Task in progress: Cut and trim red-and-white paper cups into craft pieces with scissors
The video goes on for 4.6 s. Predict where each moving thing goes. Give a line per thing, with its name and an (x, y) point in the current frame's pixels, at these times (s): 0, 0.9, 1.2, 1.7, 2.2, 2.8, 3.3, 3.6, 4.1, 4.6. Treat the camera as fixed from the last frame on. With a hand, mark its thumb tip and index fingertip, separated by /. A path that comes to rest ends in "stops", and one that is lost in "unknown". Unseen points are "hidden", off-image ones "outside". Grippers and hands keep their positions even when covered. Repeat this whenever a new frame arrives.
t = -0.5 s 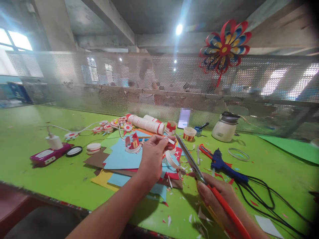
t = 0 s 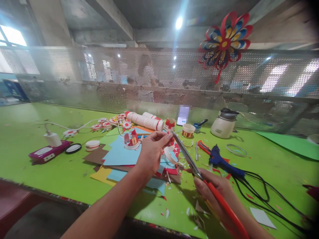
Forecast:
left hand: (172, 135)/(170, 136) (168, 132)/(164, 130) (168, 132)/(163, 132) (169, 133)/(165, 134) (169, 134)/(164, 135) stops
right hand: (194, 177)/(186, 173) (194, 181)/(186, 175) (195, 182)/(186, 176) (195, 181)/(186, 174) (194, 182)/(187, 181) (194, 181)/(187, 179) (195, 182)/(185, 174) stops

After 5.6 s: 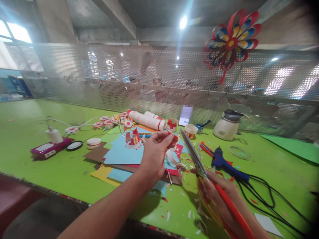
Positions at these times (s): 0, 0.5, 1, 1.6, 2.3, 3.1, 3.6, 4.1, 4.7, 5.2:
large scissors with red and yellow handles: (202, 171) (220, 170) (222, 173) (223, 171) (228, 176) (218, 176) (214, 175) (196, 174) (192, 176) (194, 178)
small white paper cup piece: (176, 135) (211, 179) (211, 181) (213, 188) (207, 174) (203, 169) (199, 163) (166, 128) (163, 130) (166, 131)
left hand: (175, 135)/(169, 135) (211, 178)/(211, 176) (210, 186)/(213, 181) (212, 188)/(213, 184) (209, 173)/(204, 180) (207, 171)/(202, 177) (200, 161)/(195, 165) (165, 127)/(162, 128) (163, 127)/(160, 130) (165, 128)/(162, 131)
right hand: (200, 178)/(191, 175) (210, 174)/(202, 165) (212, 179)/(205, 171) (212, 181)/(203, 166) (210, 174)/(210, 159) (204, 179)/(201, 164) (202, 175)/(197, 162) (191, 180)/(183, 174) (186, 182)/(181, 170) (188, 182)/(182, 171)

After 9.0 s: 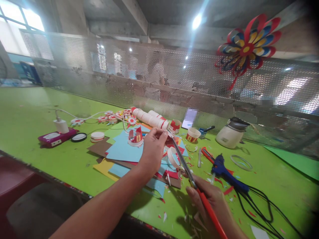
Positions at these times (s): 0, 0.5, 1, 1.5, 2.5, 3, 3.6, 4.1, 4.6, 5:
right hand: (187, 187)/(181, 176) (191, 187)/(181, 177) (192, 189)/(183, 182) (193, 191)/(183, 182) unknown

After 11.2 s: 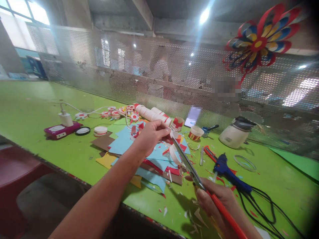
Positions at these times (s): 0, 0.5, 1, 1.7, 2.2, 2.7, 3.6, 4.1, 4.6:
right hand: (195, 189)/(184, 183) (195, 188)/(186, 182) (195, 188)/(186, 181) (196, 186)/(187, 179) stops

